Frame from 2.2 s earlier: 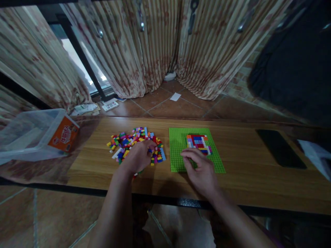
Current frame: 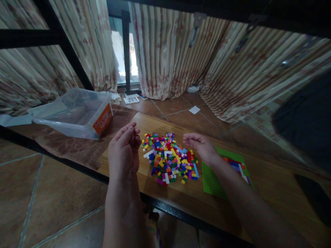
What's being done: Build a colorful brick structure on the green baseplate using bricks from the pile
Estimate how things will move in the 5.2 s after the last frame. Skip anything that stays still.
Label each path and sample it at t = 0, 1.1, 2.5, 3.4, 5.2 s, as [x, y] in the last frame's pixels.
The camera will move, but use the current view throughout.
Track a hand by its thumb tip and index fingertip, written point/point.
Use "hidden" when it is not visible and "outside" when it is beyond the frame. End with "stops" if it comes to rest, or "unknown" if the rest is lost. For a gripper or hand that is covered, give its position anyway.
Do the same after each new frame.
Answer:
left hand: [136, 126]/[135, 125] [159, 128]/[159, 125] [170, 130]/[166, 128] [179, 134]/[178, 136] [191, 152]/[186, 156]
right hand: [188, 140]/[183, 138] [213, 163]/[208, 160] [192, 165]/[187, 163] [192, 167]/[188, 165] [188, 167]/[187, 157]

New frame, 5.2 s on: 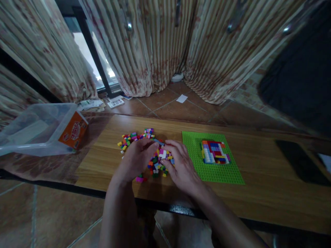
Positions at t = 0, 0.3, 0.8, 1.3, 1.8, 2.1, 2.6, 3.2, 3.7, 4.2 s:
white brick: [163, 155] [170, 151] [178, 149] [191, 157] [230, 158] [221, 160] stops
left hand: [161, 145]/[160, 151] [171, 148]/[173, 151] [180, 148]/[179, 153] [170, 152]/[170, 156] [182, 147]/[182, 149] [200, 160]/[202, 156] [207, 163]/[210, 155] [211, 167]/[214, 159] [208, 162]/[211, 154] [170, 136]/[168, 132]
right hand: [163, 160]/[161, 152] [168, 157]/[168, 148] [178, 151]/[177, 151] [192, 158]/[190, 153] [233, 160]/[233, 158] [224, 162]/[225, 159] [223, 160]/[224, 159] [221, 160]/[224, 157] [240, 153]/[241, 150] [193, 173]/[188, 173]

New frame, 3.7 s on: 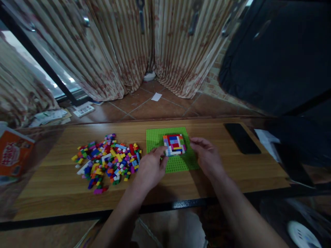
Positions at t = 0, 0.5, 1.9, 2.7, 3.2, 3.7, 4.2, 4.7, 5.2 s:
left hand: [165, 158]/[169, 150] [121, 141]/[121, 138] [92, 142]/[93, 140] [106, 139]/[106, 137] [118, 137]/[117, 135] stops
right hand: [190, 143]/[192, 141] [150, 173]/[145, 174] [122, 167]/[119, 169] [182, 147]/[181, 146] [182, 152]/[182, 151] [181, 153]/[181, 151] [180, 153]/[182, 150] [179, 145]/[185, 138] [172, 149]/[184, 134]

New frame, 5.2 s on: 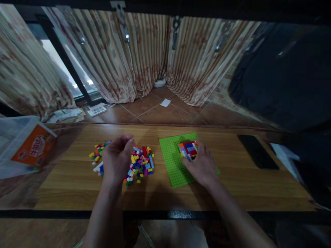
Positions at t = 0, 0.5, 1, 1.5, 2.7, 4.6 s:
green baseplate with brick structure: [186, 158] [201, 168] [190, 167] [185, 165] [183, 168] [183, 168]
left hand: [136, 140]/[134, 138] [114, 140]/[114, 137] [105, 139]/[105, 137] [30, 152]/[30, 151] [32, 152]/[30, 153] [131, 146]/[129, 143]
right hand: [185, 156]/[196, 141] [211, 170]/[194, 150] [197, 169]/[180, 152] [186, 168]/[175, 152] [161, 169]/[164, 158] [178, 146]/[175, 144]

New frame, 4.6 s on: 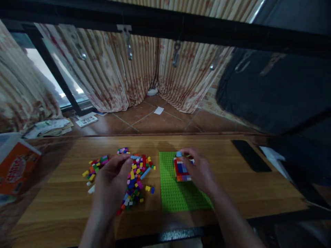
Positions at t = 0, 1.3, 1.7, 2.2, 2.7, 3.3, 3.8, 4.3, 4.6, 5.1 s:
long light blue brick: [145, 173] [145, 173] [145, 173] [145, 173] [145, 173] [145, 173] [143, 176] [186, 153] [196, 155] [188, 155]
left hand: [135, 161]/[132, 158] [175, 172]/[176, 156] [174, 176]/[180, 160] [177, 174]/[180, 160] [180, 173]/[180, 161] [134, 155]/[136, 151] [140, 156]/[139, 152] [158, 158]/[159, 155] [172, 166]/[171, 159] [177, 165]/[176, 158]
right hand: [181, 157]/[178, 155] [184, 160]/[178, 160] [184, 161]/[178, 159] [181, 155]/[177, 160] [179, 157]/[177, 160] [151, 176]/[143, 172] [149, 175]/[145, 176] [188, 157]/[185, 150] [198, 158]/[195, 153] [192, 156]/[187, 157]

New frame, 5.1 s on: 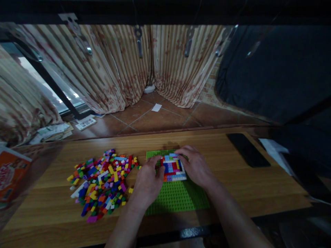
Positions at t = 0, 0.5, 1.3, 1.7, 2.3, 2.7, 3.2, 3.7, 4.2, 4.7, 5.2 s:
long light blue brick: [173, 155] [173, 157] [174, 156] [175, 153] [178, 155] [144, 180] [132, 177] stops
long red brick: [130, 161] [130, 161] [130, 161] [130, 161] [130, 161] [136, 160] [145, 159] [178, 154] [174, 156] stops
left hand: [162, 166]/[163, 158] [168, 167]/[170, 155] [169, 167]/[170, 155] [161, 165]/[161, 152] [129, 167]/[132, 157] [128, 165]/[132, 160] [141, 163]/[140, 158] [159, 167]/[158, 154] [167, 168]/[169, 155] stops
right hand: [179, 155]/[174, 156] [178, 156]/[173, 156] [178, 153]/[174, 158] [178, 154]/[176, 154] [181, 155]/[180, 156] [145, 182]/[143, 184] [149, 165]/[148, 160] [184, 154]/[181, 155] [180, 156]/[176, 157] [180, 156]/[175, 157] [181, 151]/[176, 152]

